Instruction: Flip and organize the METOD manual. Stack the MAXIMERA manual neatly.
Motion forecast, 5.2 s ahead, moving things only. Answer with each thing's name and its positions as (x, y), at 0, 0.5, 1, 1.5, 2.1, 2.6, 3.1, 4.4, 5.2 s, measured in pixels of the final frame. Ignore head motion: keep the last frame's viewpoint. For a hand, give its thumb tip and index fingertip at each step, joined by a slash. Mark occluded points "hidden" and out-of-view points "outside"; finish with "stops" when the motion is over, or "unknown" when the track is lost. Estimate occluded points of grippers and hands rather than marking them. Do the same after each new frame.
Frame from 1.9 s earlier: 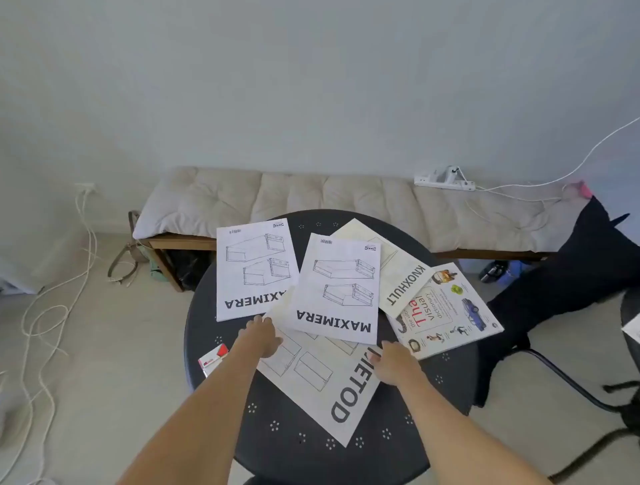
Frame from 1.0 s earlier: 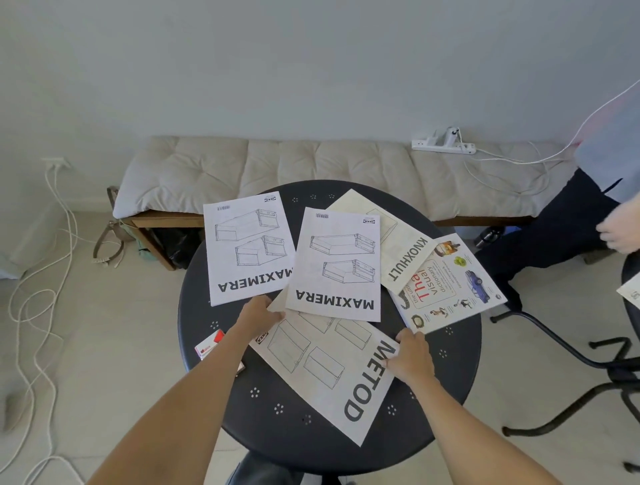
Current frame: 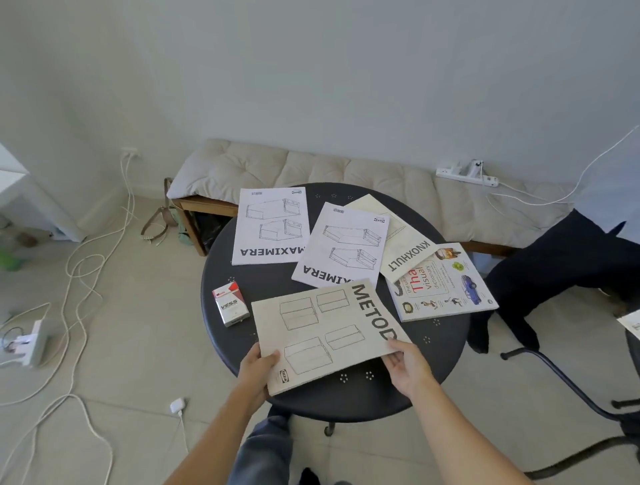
METOD manual: (327, 332) (335, 350) (324, 361) (326, 373) (332, 407) (332, 407) (332, 407) (332, 407) hidden
MAXIMERA manual with shallow drawers: (345, 246) (345, 246) (345, 246) (345, 246) (345, 245) (353, 232) (337, 302) (338, 309) (327, 354)
left hand: (277, 354)/(277, 341) (286, 373)/(285, 361) (286, 356)/(285, 354) (284, 301)/(277, 303) (307, 260)/(300, 264) (317, 242)/(319, 243) (278, 272)/(276, 266) (314, 361)/(309, 346) (287, 351)/(285, 348)
right hand: (382, 343)/(383, 334) (369, 350)/(366, 337) (362, 350)/(360, 342) (373, 318)/(377, 319) (365, 279)/(365, 277) (384, 260)/(380, 247) (390, 313)/(380, 301) (360, 330)/(362, 320) (365, 353)/(366, 349)

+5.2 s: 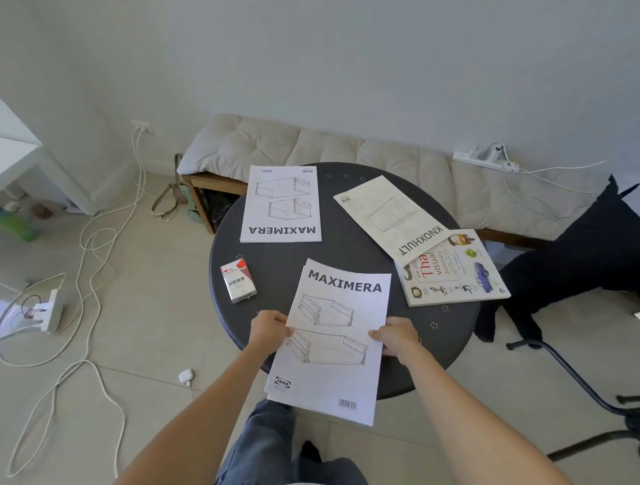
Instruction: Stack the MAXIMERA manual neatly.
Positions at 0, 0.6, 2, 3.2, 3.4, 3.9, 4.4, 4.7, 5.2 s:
MAXIMERA manual with shallow drawers: (332, 335) (333, 345) (329, 385) (329, 385) (329, 385) (329, 385) (329, 385) (329, 385) hidden
MAXIMERA manual with deep drawers: (282, 203) (282, 203) (302, 218) (343, 314) (338, 305) (342, 307) (339, 334) (337, 338) (332, 341)
left hand: (293, 329)/(291, 327) (278, 286)/(276, 289) (274, 231)/(273, 229) (294, 289)/(296, 291) (287, 296)/(290, 295) (302, 327)/(303, 313) (292, 323)/(296, 322) (292, 338)/(291, 337) (281, 330)/(277, 332)
right hand: (371, 335)/(372, 331) (373, 304)/(378, 308) (314, 235)/(319, 232) (406, 315)/(398, 313) (413, 308)/(403, 307) (378, 321)/(381, 311) (381, 323)/(378, 314) (378, 333)/(375, 325) (390, 329)/(391, 332)

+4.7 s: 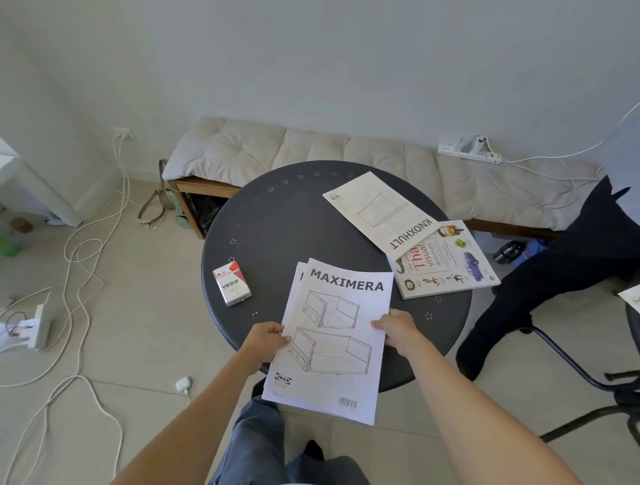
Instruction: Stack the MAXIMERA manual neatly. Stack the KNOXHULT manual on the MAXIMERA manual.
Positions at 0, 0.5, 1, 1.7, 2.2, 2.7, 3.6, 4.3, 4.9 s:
MAXIMERA manual with deep drawers: (334, 335) (329, 339) (332, 362) (332, 362) (332, 362) (332, 362) (332, 362) hidden hidden
KNOXHULT manual: (380, 212) (380, 212) (380, 212) (382, 215) (379, 229) (363, 251) (344, 327) (328, 340) (322, 371)
left hand: (289, 337)/(289, 337) (278, 330)/(273, 333) (301, 249)/(303, 253) (333, 188)/(327, 188) (330, 202)/(327, 203) (314, 241)/(316, 241) (299, 323)/(302, 320) (296, 338)/(286, 331) (352, 266)/(351, 275)
right hand: (375, 327)/(371, 319) (386, 322)/(387, 325) (374, 261)/(375, 268) (381, 232)/(375, 239) (376, 249)/(380, 252) (387, 265)/(389, 265) (374, 324)/(370, 314) (367, 335)/(380, 331) (433, 295)/(438, 292)

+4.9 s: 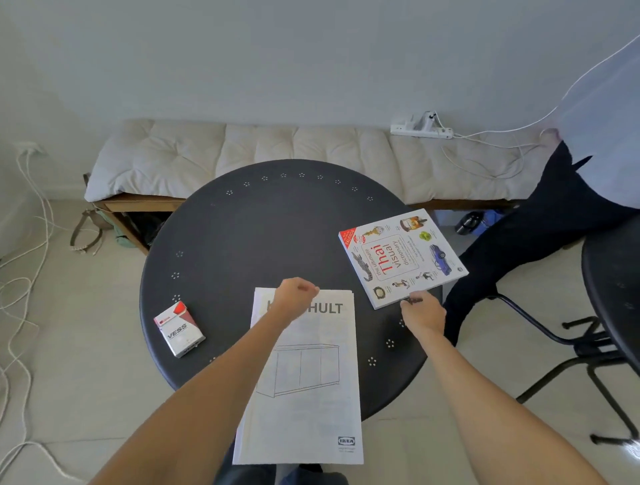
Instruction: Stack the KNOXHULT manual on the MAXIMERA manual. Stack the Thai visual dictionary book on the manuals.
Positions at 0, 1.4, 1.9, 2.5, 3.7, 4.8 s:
KNOXHULT manual: (305, 370) (305, 370) (305, 370) (305, 370) (305, 370) (319, 430)
Thai visual dictionary book: (401, 256) (389, 256) (317, 309) (306, 346) (302, 373) (299, 366)
left hand: (314, 286)/(315, 297) (339, 252)/(337, 248) (260, 292)/(269, 290) (269, 361)/(262, 340) (265, 360)/(248, 356) (265, 364)/(251, 361)
right hand: (404, 302)/(409, 296) (438, 270)/(436, 276) (371, 316)/(364, 310) (339, 377)/(341, 361) (346, 369)/(359, 375) (321, 365)/(340, 354)

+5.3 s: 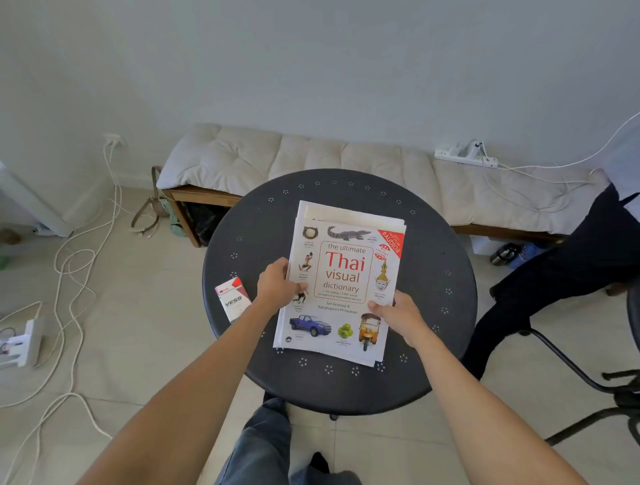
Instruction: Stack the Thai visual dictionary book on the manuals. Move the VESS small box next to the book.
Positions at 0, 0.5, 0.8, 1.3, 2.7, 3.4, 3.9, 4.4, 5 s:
KNOXHULT manual: (350, 214) (347, 209) (348, 209) (348, 215) (301, 182) (297, 174) stops
Thai visual dictionary book: (340, 288) (341, 252) (341, 251) (339, 253) (294, 215) (292, 208) stops
small red and white VESS box: (234, 299) (234, 299) (234, 299) (234, 299) (234, 299) (234, 299) (234, 299) (234, 298) (269, 287)
left hand: (306, 284)/(298, 272) (296, 260)/(294, 238) (290, 257)/(293, 233) (295, 260)/(291, 238) (268, 216)/(264, 218) (265, 208)/(261, 212) (238, 238)/(234, 227) (230, 260)/(225, 242) (237, 265)/(230, 246)
right hand: (369, 304)/(369, 293) (372, 271)/(374, 259) (369, 272)/(374, 257) (362, 274)/(372, 259) (319, 226)/(324, 229) (317, 217)/(326, 223) (311, 235)/(321, 227) (231, 297)/(250, 283) (260, 295)/(281, 279)

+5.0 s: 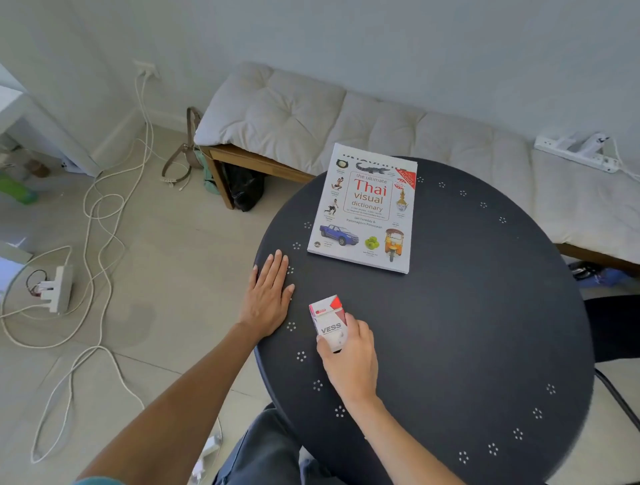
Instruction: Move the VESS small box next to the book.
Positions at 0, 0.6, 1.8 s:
small red and white VESS box: (330, 323) (444, 270) (432, 190)
left hand: (291, 283)/(283, 255) (374, 314)/(377, 284) (384, 310)/(389, 280)
right hand: (320, 335)/(345, 313) (437, 278)/(455, 277) (421, 188)/(442, 192)

